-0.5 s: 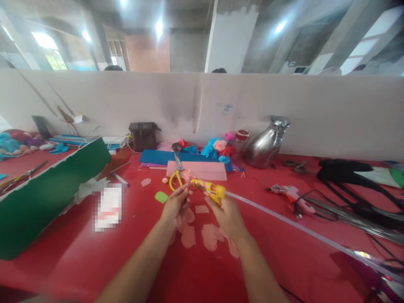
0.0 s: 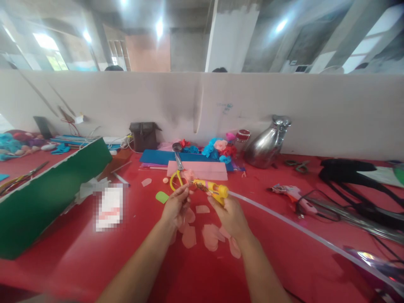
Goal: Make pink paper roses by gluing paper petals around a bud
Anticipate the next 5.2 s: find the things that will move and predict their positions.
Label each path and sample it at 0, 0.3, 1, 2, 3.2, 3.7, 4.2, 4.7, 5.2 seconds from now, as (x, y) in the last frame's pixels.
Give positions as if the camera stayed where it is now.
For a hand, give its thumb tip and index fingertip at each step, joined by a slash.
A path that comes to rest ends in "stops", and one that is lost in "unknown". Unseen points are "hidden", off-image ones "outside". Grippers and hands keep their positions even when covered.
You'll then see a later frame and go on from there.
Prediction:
yellow hot glue gun: (215, 190) (214, 191) (222, 189) (239, 196) stops
pink paper rose: (187, 177) (188, 177) (187, 176) (204, 183) (197, 186) (199, 186) (198, 187) (199, 187) (195, 186)
left hand: (191, 189)/(189, 183) (191, 190)/(190, 183) (191, 189)/(189, 183) (204, 197)/(202, 197) (197, 193)/(192, 201) (198, 198)/(200, 198) (194, 191)/(192, 191) (194, 192)/(192, 192) (192, 191)/(191, 195)
right hand: (210, 196)/(207, 193) (209, 196)/(207, 194) (215, 193)/(213, 194) (202, 193)/(199, 194) (199, 199)/(195, 198) (199, 196)/(196, 202) (198, 197)/(195, 202) (199, 197)/(196, 200) (198, 199)/(193, 199)

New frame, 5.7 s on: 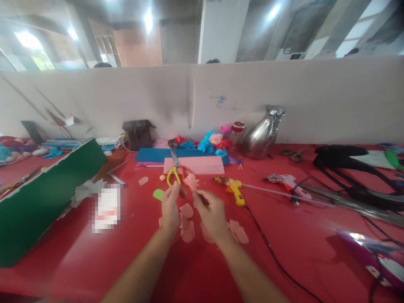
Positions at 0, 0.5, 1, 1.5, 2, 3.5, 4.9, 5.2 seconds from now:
pink paper rose: (191, 182) (192, 181) (192, 180) (190, 180) (188, 178) (194, 186) (199, 195) (198, 192)
left hand: (180, 183)/(185, 194) (193, 189)/(192, 188) (194, 187)/(195, 193) (194, 187)/(192, 193) (192, 187)/(190, 188) (193, 191)/(194, 188) (197, 196)/(202, 195) (199, 195)/(202, 192)
right hand: (194, 194)/(190, 194) (194, 193)/(192, 195) (198, 189)/(196, 187) (197, 191)/(193, 185) (200, 192)/(198, 188) (197, 192)/(196, 188) (208, 188)/(206, 192) (209, 187)/(207, 191)

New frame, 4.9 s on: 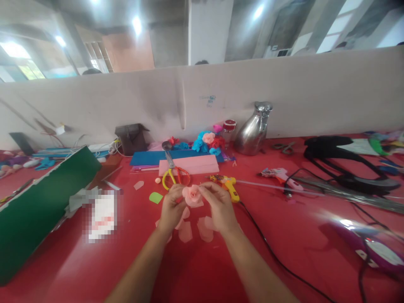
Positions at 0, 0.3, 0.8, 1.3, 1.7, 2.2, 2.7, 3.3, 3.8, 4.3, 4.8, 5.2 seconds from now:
pink paper rose: (192, 194) (191, 192) (188, 192) (189, 191) (184, 185) (190, 188) (189, 189) (190, 187) (192, 188) (186, 185) (181, 189) (183, 187)
left hand: (191, 196)/(196, 194) (192, 195)/(195, 191) (186, 194)/(189, 190) (184, 193)/(187, 191) (180, 188)/(184, 187) (183, 187)/(188, 185) (182, 189)/(187, 186) (184, 190)/(187, 187) (185, 191)/(187, 188) (182, 190)/(183, 189) (186, 192)/(184, 192) (188, 191)/(188, 191)
right hand: (200, 187)/(199, 191) (201, 186)/(199, 190) (202, 186)/(202, 196) (196, 190)/(196, 197) (196, 189)/(195, 193) (198, 188)/(197, 184) (195, 190)/(193, 189) (196, 194)/(195, 192) (195, 194)/(194, 192) (195, 198)/(193, 197) (186, 194)/(186, 203) (190, 193)/(192, 203)

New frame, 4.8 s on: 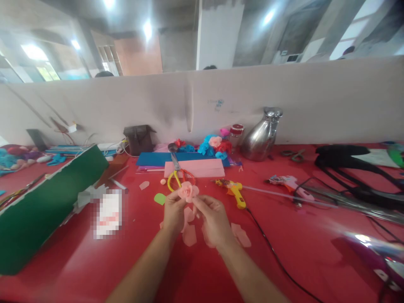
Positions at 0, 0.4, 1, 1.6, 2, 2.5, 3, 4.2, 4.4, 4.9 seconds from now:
pink paper rose: (187, 192) (190, 191) (196, 193) (195, 194) (194, 193) (192, 190) (192, 190) (187, 180) stops
left hand: (193, 196)/(191, 196) (194, 195)/(194, 195) (194, 197)/(198, 194) (194, 197)/(196, 192) (194, 196)/(196, 191) (194, 195)/(195, 189) (196, 196)/(197, 192) (189, 189)/(188, 188) stops
right hand: (194, 198)/(193, 206) (197, 197)/(199, 207) (210, 192)/(209, 200) (204, 194)/(201, 198) (201, 197)/(200, 197) (209, 194)/(206, 194) (202, 193)/(200, 196) (200, 194)/(199, 198) (190, 199)/(189, 196) (190, 202)/(186, 200)

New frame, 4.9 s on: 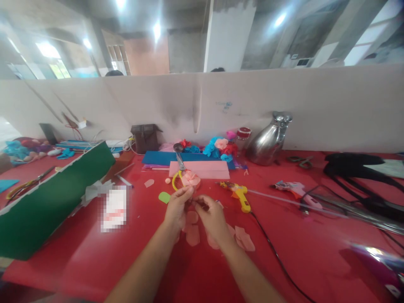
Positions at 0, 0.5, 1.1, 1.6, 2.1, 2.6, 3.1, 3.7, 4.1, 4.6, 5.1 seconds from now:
pink paper rose: (191, 179) (196, 180) (190, 181) (193, 187) (182, 179) (170, 172) (177, 175) (177, 176) (177, 177) (177, 176) (188, 186)
narrow pink paper petal: (207, 209) (207, 209) (207, 209) (207, 209) (207, 209) (207, 209) (207, 209) (191, 212) (196, 205) (192, 203) (188, 212)
left hand: (194, 189)/(192, 189) (198, 192)/(199, 190) (195, 189)/(195, 188) (196, 192)/(198, 190) (185, 184)/(186, 183) (172, 181)/(171, 180) (178, 182)/(177, 185) (179, 183)/(177, 188) (179, 184)/(177, 188) (178, 183)/(176, 188) (188, 192)/(184, 195)
right hand: (195, 202)/(191, 200) (197, 200)/(192, 198) (197, 203)/(190, 199) (199, 198)/(196, 194) (201, 198)/(198, 194) (196, 212)/(193, 209) (193, 220)/(188, 217) (198, 216)/(195, 217) (200, 203)/(199, 204) (196, 205)/(191, 204) (194, 211)/(189, 216)

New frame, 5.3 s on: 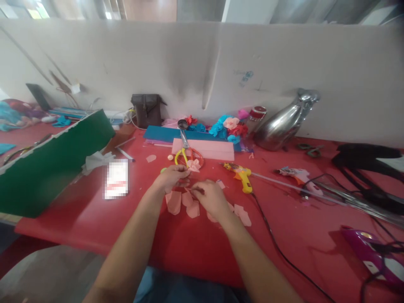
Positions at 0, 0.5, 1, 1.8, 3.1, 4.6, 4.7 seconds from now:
yellow hot glue gun: (243, 175) (243, 175) (243, 175) (243, 175) (255, 169) (221, 183) (220, 183)
pink paper rose: (194, 165) (197, 171) (197, 172) (202, 170) (190, 167) stops
narrow pink paper petal: (191, 189) (197, 189) (208, 186) (208, 186) (208, 186) hidden hidden
rounded pink paper petal: hidden hidden hidden (224, 195) (193, 183) stops
left hand: (195, 171)/(189, 174) (198, 177)/(192, 179) (196, 178)/(191, 180) (200, 176)/(197, 180) (191, 181)/(187, 179) stops
right hand: (194, 189)/(191, 193) (198, 195)/(195, 196) (221, 193)/(213, 193) (229, 196)/(230, 198) (245, 175)/(245, 171) (219, 188)/(219, 182) (219, 187)/(219, 182)

